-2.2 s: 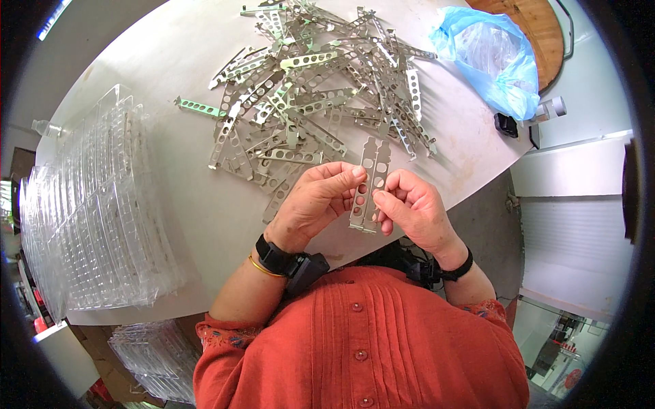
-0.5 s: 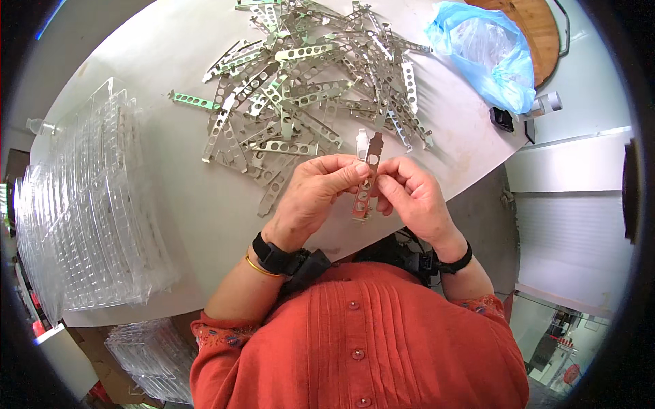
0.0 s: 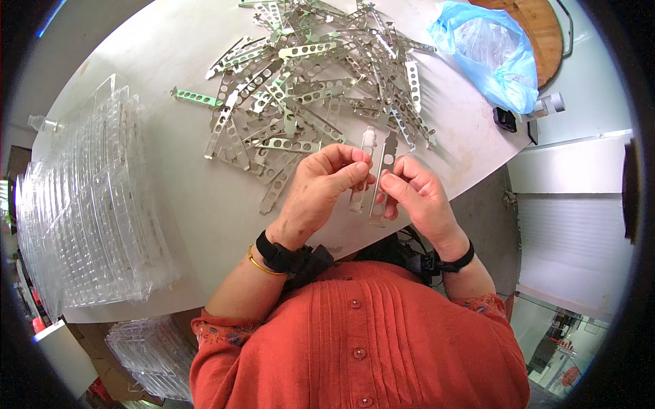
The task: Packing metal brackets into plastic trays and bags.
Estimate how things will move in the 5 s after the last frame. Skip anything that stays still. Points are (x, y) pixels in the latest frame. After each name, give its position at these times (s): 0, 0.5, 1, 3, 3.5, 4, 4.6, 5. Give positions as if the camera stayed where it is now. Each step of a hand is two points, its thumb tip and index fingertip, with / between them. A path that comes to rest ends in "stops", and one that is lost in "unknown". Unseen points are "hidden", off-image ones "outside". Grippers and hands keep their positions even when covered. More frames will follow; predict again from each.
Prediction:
left hand: (361, 162)/(367, 157) (359, 158)/(361, 160) (361, 159)/(365, 166) (360, 161)/(367, 167) (361, 163)/(368, 169) (359, 159)/(356, 167) (367, 171)/(363, 162) (368, 168)/(364, 160)

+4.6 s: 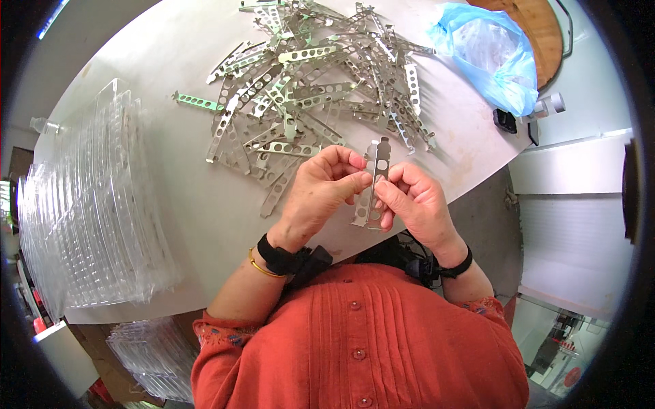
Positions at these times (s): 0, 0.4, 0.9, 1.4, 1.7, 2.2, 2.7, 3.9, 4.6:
perforated metal bracket: (365, 184) (366, 182) (367, 184) (371, 189) (375, 190) (410, 160) (408, 157) (399, 161) (394, 165)
perforated metal bracket: (379, 184) (378, 182) (373, 186) (373, 188) (377, 190) (411, 159) (409, 156) (400, 160) (395, 165)
left hand: (367, 174)/(362, 165) (367, 171)/(363, 163) (369, 174)/(367, 168) (372, 179)/(372, 172) (378, 184)/(377, 178) (378, 184)/(371, 154) (375, 179)/(369, 152) (362, 176)/(367, 150) (371, 174)/(370, 166)
right hand: (383, 185)/(383, 189) (381, 184)/(383, 187) (379, 182)/(381, 189) (395, 170)/(395, 175) (395, 169)/(391, 166) (445, 145)/(436, 142) (447, 148)/(438, 142) (436, 155)/(433, 153) (428, 157)/(423, 157)

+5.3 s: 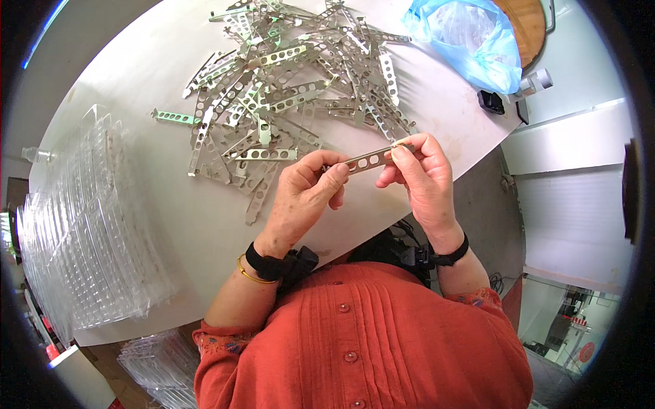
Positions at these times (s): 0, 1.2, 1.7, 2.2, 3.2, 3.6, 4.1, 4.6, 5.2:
perforated metal bracket: (368, 161) (362, 150) (364, 186) (367, 192) (343, 176) (342, 175) (339, 166) (338, 153) (339, 152)
perforated metal bracket: (369, 161) (363, 149) (365, 185) (368, 191) (344, 174) (343, 174) (339, 165) (338, 152) (339, 150)
small clear plastic bag: hidden hidden hidden hidden hidden (473, 51) (485, 41) (385, 131) (370, 169)
left hand: (346, 170)/(350, 165) (329, 160)/(339, 158) (344, 189)/(349, 186) (363, 203)/(363, 210) (346, 185)/(347, 195) (343, 187)/(345, 195) (341, 178)/(345, 189) (341, 162)/(354, 164) (340, 163)/(352, 172)
right hand: (403, 149)/(398, 150) (393, 158)/(385, 154) (385, 183)/(384, 175) (385, 191)/(383, 181) (467, 60)/(471, 57) (462, 69)/(465, 67) (481, 59)/(484, 55) (402, 168)/(399, 151) (376, 215)/(375, 188)

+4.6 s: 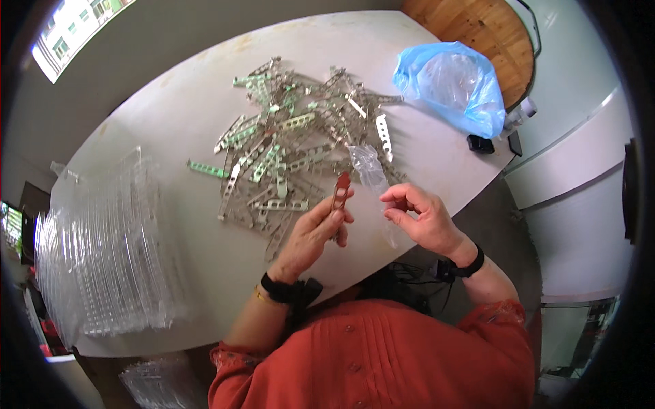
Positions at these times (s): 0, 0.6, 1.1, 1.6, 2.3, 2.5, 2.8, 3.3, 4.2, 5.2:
perforated metal bracket: (338, 204) (337, 203) (330, 196) (323, 193) (331, 201) (335, 205) (337, 210) (335, 210) (327, 202) (326, 198)
perforated metal bracket: (338, 203) (337, 202) (330, 195) (323, 192) (331, 200) (336, 204) (338, 210) (337, 209) (328, 201) (326, 197)
small clear plastic bag: (375, 184) (364, 216) (366, 212) (366, 222) (378, 210) (379, 212) (382, 216) (387, 217) (382, 204) (388, 202)
left hand: (340, 211)/(351, 213) (338, 212)/(349, 219) (331, 202)/(345, 210) (322, 199)/(337, 190) (331, 206)/(343, 211) (336, 210)/(348, 213) (338, 214)/(347, 224) (335, 213)/(343, 222) (329, 207)/(339, 215) (328, 203)/(338, 211)
right hand: (391, 213)/(387, 199) (371, 254)/(370, 232) (385, 233)/(380, 234) (396, 238)/(393, 241) (415, 208)/(413, 197) (415, 210)/(414, 198) (412, 212)/(411, 199) (428, 202)/(425, 197) (423, 199)/(419, 194) (437, 196)/(433, 198)

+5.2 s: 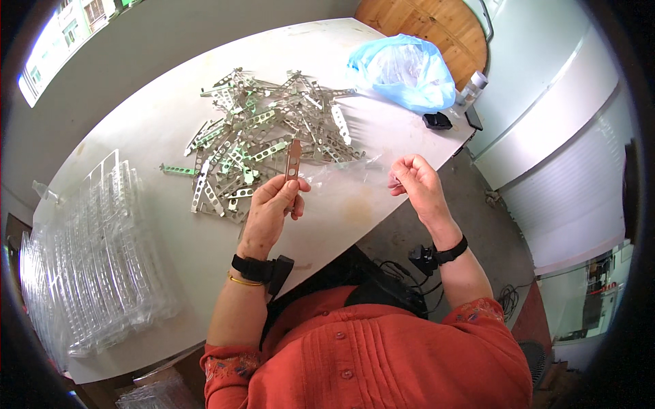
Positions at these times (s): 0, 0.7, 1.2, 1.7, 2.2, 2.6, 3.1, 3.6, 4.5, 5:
perforated metal bracket: (292, 176) (297, 182) (284, 177) (280, 176) (279, 174) (300, 178) (307, 183) (327, 197) (333, 187) (336, 188)
perforated metal bracket: (292, 175) (297, 181) (284, 176) (280, 175) (279, 173) (300, 177) (308, 182) (328, 197) (334, 187) (337, 188)
small clear plastic bag: (351, 174) (346, 177) (342, 164) (342, 164) (339, 159) (361, 163) (385, 140) (373, 150) (361, 147) (363, 163)
left hand: (294, 180)/(305, 188) (298, 186)/(309, 192) (288, 181)/(299, 186) (282, 181)/(294, 184) (280, 179)/(293, 182) (301, 187)/(314, 189) (307, 191)/(318, 199) (326, 207)/(331, 219) (327, 202)/(328, 209) (323, 201)/(322, 211)
right hand: (399, 164)/(396, 167) (386, 160)/(384, 161) (389, 158)/(386, 160) (397, 155)/(392, 161) (393, 160)/(386, 155) (363, 176)/(354, 173) (407, 139)/(396, 141) (384, 148)/(377, 155) (345, 177)/(343, 179) (336, 195)/(334, 189)

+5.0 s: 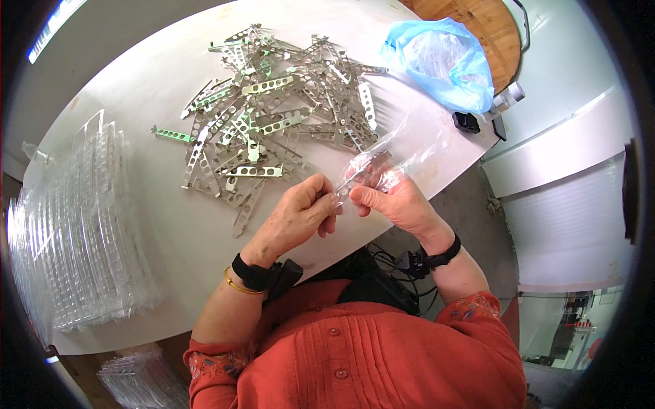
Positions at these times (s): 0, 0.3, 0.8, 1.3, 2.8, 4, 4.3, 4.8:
perforated metal bracket: (355, 182) (355, 184) (359, 185) (356, 180) (361, 184) (365, 188) (366, 183) (389, 168)
perforated metal bracket: (356, 182) (356, 184) (360, 185) (357, 180) (362, 184) (366, 188) (367, 183) (390, 168)
small clear plastic bag: (391, 158) (389, 164) (376, 173) (364, 173) (359, 189) (355, 194) (357, 192) (362, 177)
left hand: (338, 195)/(335, 205) (338, 195)/(334, 188) (343, 200)/(345, 192) (336, 194)/(334, 195) (335, 194)/(329, 196) (324, 186)/(329, 188) (329, 193)/(330, 194) (311, 177)/(311, 176)
right hand: (355, 191)/(353, 182) (354, 204)/(347, 178) (346, 213)/(337, 182) (350, 201)/(338, 190) (378, 172)/(375, 171) (387, 176)/(379, 179) (392, 172)/(383, 174) (415, 159)/(410, 165)

